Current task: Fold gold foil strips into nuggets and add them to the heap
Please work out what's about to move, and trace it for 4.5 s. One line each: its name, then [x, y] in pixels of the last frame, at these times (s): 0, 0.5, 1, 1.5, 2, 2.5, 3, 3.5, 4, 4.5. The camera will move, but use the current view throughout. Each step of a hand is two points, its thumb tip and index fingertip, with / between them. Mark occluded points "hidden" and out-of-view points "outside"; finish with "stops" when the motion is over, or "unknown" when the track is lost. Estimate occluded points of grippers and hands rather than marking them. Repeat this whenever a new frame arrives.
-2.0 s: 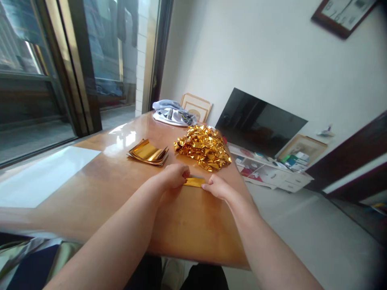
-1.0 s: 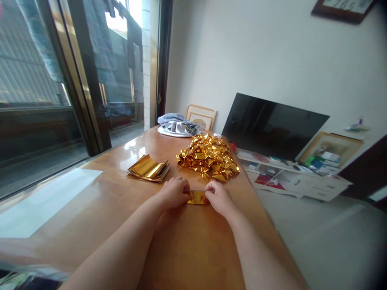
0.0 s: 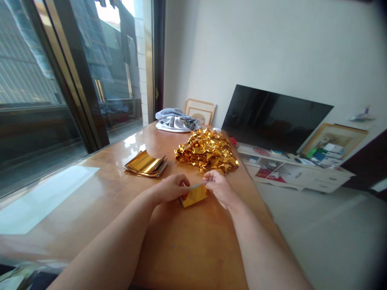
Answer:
gold foil strip: [194, 195] [189, 201] [186, 204] [186, 201] [186, 201] [187, 199] stops
left hand: [187, 192]/[189, 190] [187, 195]/[187, 191] [186, 197]/[186, 191] [185, 198]/[186, 192] [181, 198]/[184, 193] [178, 198]/[183, 194] [184, 199]/[183, 194] [179, 196]/[182, 193] [188, 199]/[183, 194] [190, 195]/[185, 193]
right hand: [207, 186]/[206, 178] [197, 199]/[196, 199] [192, 210]/[191, 205] [192, 205]/[193, 207] [192, 204]/[193, 208] [194, 199]/[196, 203] [194, 198]/[195, 202] [196, 198]/[196, 201] stops

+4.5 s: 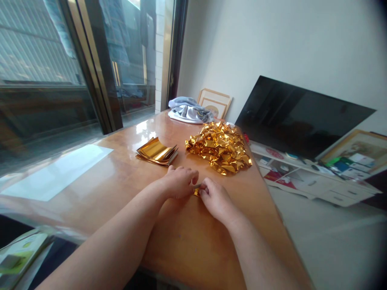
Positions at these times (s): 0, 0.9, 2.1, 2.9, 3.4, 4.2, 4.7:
gold foil strip: [197, 191] [207, 191] [207, 195] [208, 200] [208, 198] [209, 195] [206, 192]
left hand: [198, 188]/[193, 185] [194, 190]/[197, 191] [198, 189]/[198, 189] [204, 190]/[203, 194] [201, 192]/[200, 196] stops
right hand: [204, 191]/[202, 192] [214, 211]/[204, 209] [215, 189]/[214, 191] [210, 193]/[214, 197] [218, 197]/[215, 197] [213, 211]/[214, 204] [212, 205]/[212, 204]

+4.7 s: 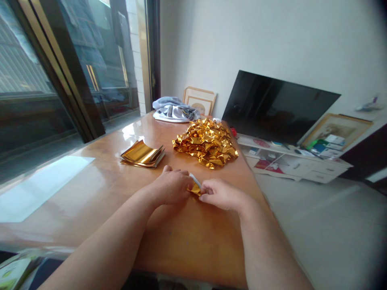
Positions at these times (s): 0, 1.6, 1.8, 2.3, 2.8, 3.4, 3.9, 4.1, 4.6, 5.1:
right hand: [201, 199]/[202, 198] [206, 195]/[210, 199] [203, 194]/[209, 199] [206, 195]/[208, 197] [210, 196]/[208, 195] [202, 197]/[207, 195] [208, 195]/[210, 195] [207, 196]/[209, 195] [202, 195]/[208, 195] [197, 195]/[204, 195]

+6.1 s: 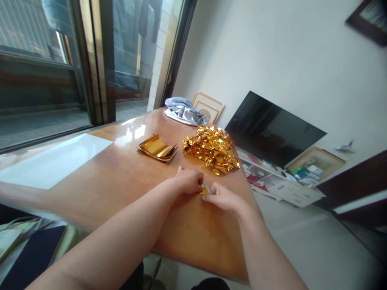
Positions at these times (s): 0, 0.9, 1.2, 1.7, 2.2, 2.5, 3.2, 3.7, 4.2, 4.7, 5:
gold foil strip: [205, 189] [204, 191] [203, 191] [202, 189] [199, 188] [200, 188] [200, 187] [211, 172] [227, 182] [212, 271] outside
left hand: [202, 190]/[200, 186] [203, 188]/[200, 185] [203, 188]/[200, 185] [201, 187]/[201, 181] [198, 179]/[197, 175] [198, 181]/[196, 177] [202, 178]/[200, 177] [211, 163]/[205, 162] [221, 170]/[219, 166] [218, 270]/[212, 259] outside
right hand: [205, 197]/[211, 195] [208, 191]/[209, 192] [210, 191]/[210, 193] [208, 194]/[208, 197] [208, 192]/[208, 196] [208, 192]/[203, 191] [209, 193]/[206, 193] [216, 177]/[217, 179] [241, 186]/[236, 193] [237, 274]/[232, 283] outside

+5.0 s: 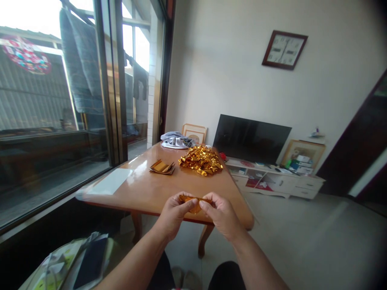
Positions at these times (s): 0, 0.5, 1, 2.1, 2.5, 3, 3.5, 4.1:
gold foil strip: [195, 205] [198, 205] [198, 206] [202, 209] [202, 216] [203, 222] [204, 219] [202, 213]
left hand: [196, 201]/[196, 203] [194, 198]/[195, 206] [185, 190]/[193, 203] [196, 201]/[195, 209] [202, 208]/[201, 214] [200, 207]/[197, 213] [196, 199]/[199, 212] [197, 203]/[194, 205]
right hand: [202, 203]/[202, 206] [209, 201]/[207, 207] [211, 201]/[210, 207] [217, 201]/[216, 210] [204, 210]/[207, 217] [203, 212]/[205, 216] [204, 210]/[208, 216] [205, 208]/[208, 215]

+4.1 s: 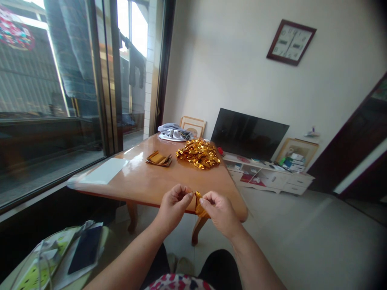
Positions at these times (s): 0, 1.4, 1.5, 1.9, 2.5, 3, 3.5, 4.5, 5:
gold foil strip: [199, 205] [196, 204] [195, 205] [199, 210] [200, 208] [199, 204] [197, 202] [198, 195] [201, 194]
left hand: [194, 195]/[191, 196] [197, 193]/[194, 199] [196, 193]/[193, 201] [198, 195]/[198, 199] [196, 193]/[192, 197] [196, 194]/[195, 189] [194, 193]/[192, 197] [199, 191]/[198, 196] [200, 194]/[199, 197]
right hand: [202, 200]/[205, 206] [200, 201]/[201, 208] [200, 201]/[200, 207] [202, 200]/[203, 206] [202, 199]/[203, 204] [205, 200]/[207, 205] [209, 198]/[210, 204] [208, 192]/[206, 193] [207, 191]/[206, 192]

